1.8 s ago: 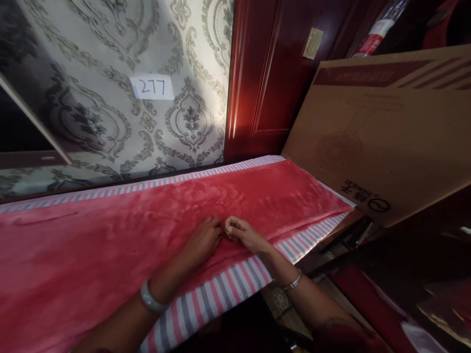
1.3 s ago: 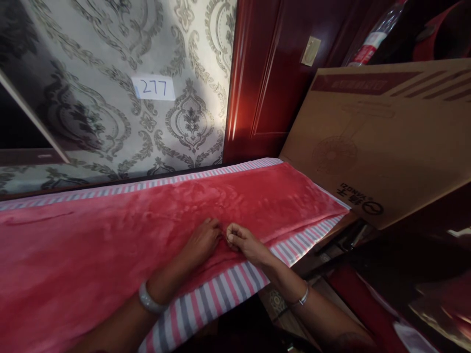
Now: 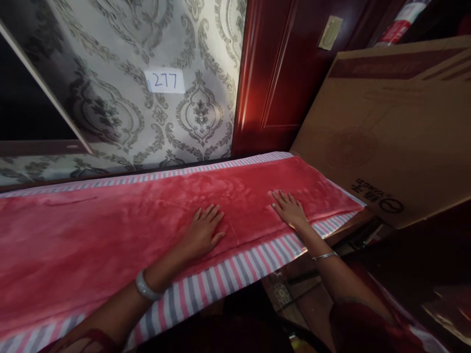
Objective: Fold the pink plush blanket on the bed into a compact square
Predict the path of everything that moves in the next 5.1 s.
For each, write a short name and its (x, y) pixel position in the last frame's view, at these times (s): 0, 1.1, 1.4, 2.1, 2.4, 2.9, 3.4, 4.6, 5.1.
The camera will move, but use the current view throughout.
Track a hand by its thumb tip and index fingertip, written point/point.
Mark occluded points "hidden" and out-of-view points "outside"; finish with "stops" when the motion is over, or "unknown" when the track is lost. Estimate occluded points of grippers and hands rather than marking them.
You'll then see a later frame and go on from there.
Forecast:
left hand: (224, 231)/(225, 215) (225, 213)/(225, 216) (221, 216)/(226, 217) (224, 218)/(227, 222) (223, 216)/(226, 219) (227, 218)/(230, 223) (227, 217)/(230, 221) (222, 217)/(225, 220) (222, 217)/(226, 220)
right hand: (273, 204)/(272, 193) (229, 221)/(226, 221) (234, 213)/(234, 215) (235, 212)/(237, 216) (236, 210)/(238, 215) (236, 211)/(238, 216) (236, 210)/(239, 216) (237, 207)/(239, 213) (231, 206)/(235, 211)

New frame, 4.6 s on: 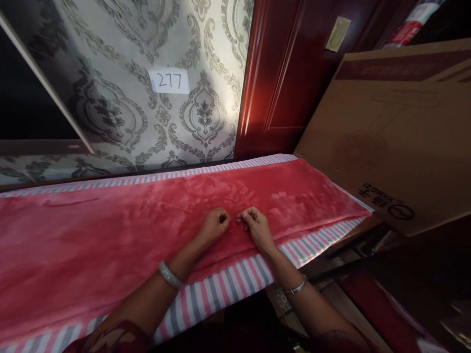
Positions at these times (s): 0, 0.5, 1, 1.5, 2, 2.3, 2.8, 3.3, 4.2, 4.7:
left hand: (226, 220)/(229, 224) (225, 221)/(229, 223) (227, 225)/(231, 227) (228, 224)/(231, 229) (228, 226)/(230, 227) (226, 225)/(230, 228) (228, 225)/(231, 228) (227, 224)/(230, 228) (232, 225)/(234, 228) (231, 238)/(234, 229)
right hand: (242, 211)/(243, 217) (235, 209)/(239, 215) (231, 209)/(236, 213) (232, 219)/(237, 220) (243, 216)/(247, 220) (236, 213)/(240, 217) (235, 222)/(237, 226) (236, 213)/(239, 218) (296, 296)/(307, 311) (320, 263)/(312, 259)

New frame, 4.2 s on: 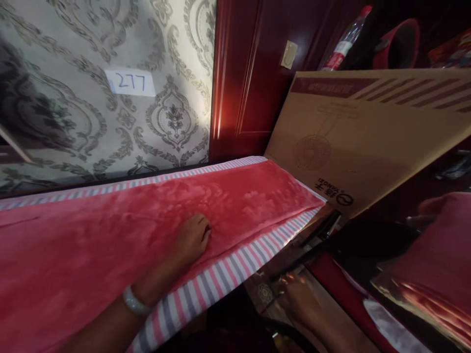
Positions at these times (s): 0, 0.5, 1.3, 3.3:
left hand: (207, 230)/(209, 233) (206, 243)/(209, 234) (201, 255)/(199, 233) unknown
right hand: (269, 289)/(280, 301) (288, 254)/(282, 251) (237, 217)/(235, 203) (305, 190)/(306, 193)

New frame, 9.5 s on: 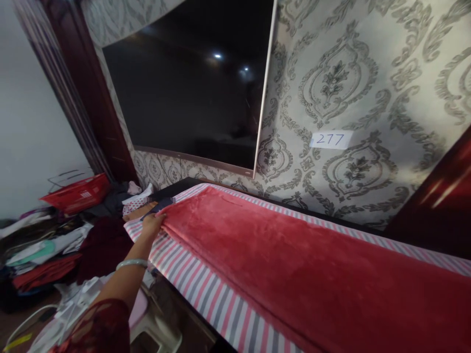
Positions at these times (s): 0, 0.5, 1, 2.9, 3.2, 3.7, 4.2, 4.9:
pink plush blanket: (324, 279) (329, 279) (334, 279) (321, 274) (335, 282) (349, 292) (343, 285) (343, 284)

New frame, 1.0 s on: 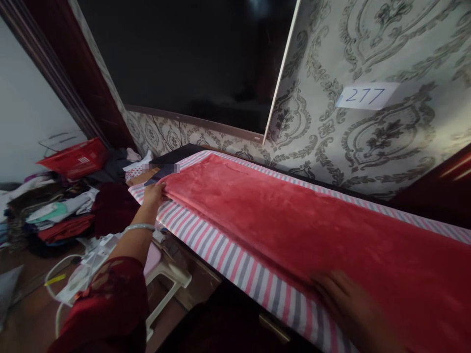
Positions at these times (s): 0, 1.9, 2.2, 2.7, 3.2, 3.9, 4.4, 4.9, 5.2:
pink plush blanket: (335, 240) (326, 236) (348, 244) (357, 252) (349, 246) (345, 245) (342, 242) (348, 245) (346, 244)
left hand: (166, 183)/(163, 183) (185, 157)/(181, 160) (265, 166)/(267, 164) (303, 238)/(312, 237) (308, 239)/(324, 239) (307, 256)/(326, 259) (311, 262)/(327, 264) (322, 269)/(341, 272) (325, 272)/(339, 276)
right hand: (321, 287)/(309, 279) (317, 287)/(306, 277) (318, 287)/(306, 276) (341, 237)/(336, 229) (319, 192)/(323, 180) (323, 187)/(325, 179) (326, 189)/(330, 178) (329, 189)/(327, 181) (333, 190)/(331, 181)

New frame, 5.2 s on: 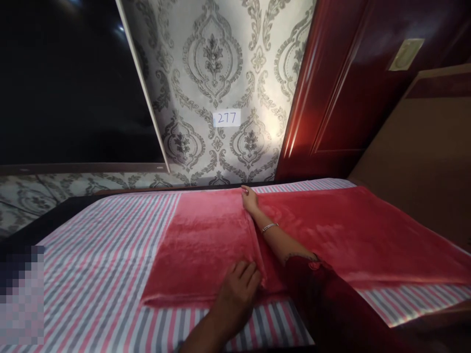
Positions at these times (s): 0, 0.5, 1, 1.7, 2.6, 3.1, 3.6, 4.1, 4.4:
pink plush blanket: (259, 240) (260, 242) (261, 246) (261, 246) (244, 244) (234, 237) (187, 235) (192, 257) (198, 255)
left hand: (253, 280)/(262, 275) (253, 281)/(263, 277) (256, 297)/(259, 280) (172, 263)/(168, 250) (161, 275)/(158, 253) (168, 286)/(160, 255) (77, 285)/(77, 247) (71, 290)/(72, 270) (148, 272)/(151, 244)
right hand: (243, 195)/(239, 187) (235, 197)/(237, 184) (229, 213)/(231, 201) (228, 262)/(222, 239) unknown

